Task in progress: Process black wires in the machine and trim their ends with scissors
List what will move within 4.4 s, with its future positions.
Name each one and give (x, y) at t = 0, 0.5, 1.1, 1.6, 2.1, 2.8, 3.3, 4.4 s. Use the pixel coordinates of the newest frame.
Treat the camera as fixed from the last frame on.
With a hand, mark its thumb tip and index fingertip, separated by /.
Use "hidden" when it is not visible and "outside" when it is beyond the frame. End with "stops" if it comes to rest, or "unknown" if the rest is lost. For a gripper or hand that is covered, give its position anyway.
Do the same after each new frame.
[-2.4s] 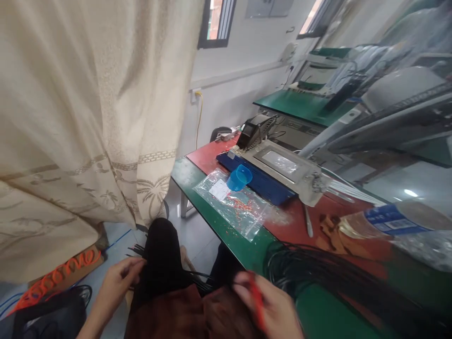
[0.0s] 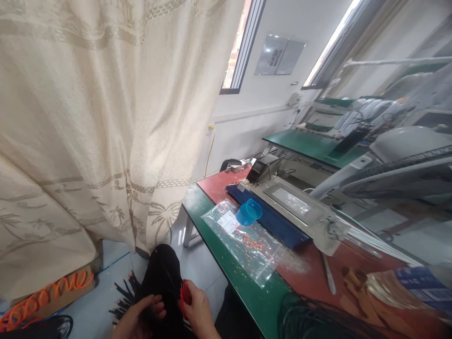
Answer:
red-handled scissors: (184, 294) (214, 298) (274, 306) (267, 284) (274, 291) (268, 308) (281, 306) (270, 288)
bundle of black wires: hidden (170, 265) (201, 262) (212, 267) (217, 271) (221, 258) (230, 255) (227, 265)

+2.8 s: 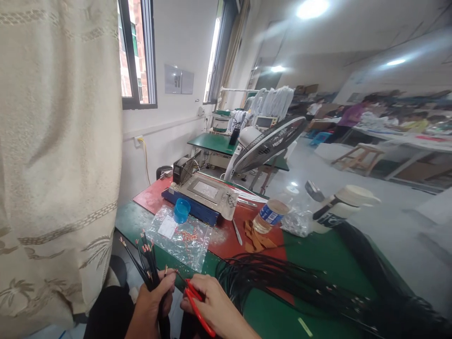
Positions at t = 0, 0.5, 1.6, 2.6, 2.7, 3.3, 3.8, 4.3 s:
red-handled scissors: (194, 298) (204, 287) (191, 278) (189, 283) (189, 284) (188, 286) (189, 287) (191, 289)
bundle of black wires: (151, 277) (162, 267) (157, 280) stops
left hand: (175, 271)/(173, 276) (184, 261)/(183, 268) (175, 274)/(176, 293) stops
right hand: (183, 300)/(200, 306) (190, 284)/(211, 296) (180, 268)/(181, 287) (179, 270)/(176, 293) (179, 272)/(175, 293) (178, 275)/(173, 295) (179, 272)/(175, 295) (180, 274)/(176, 297)

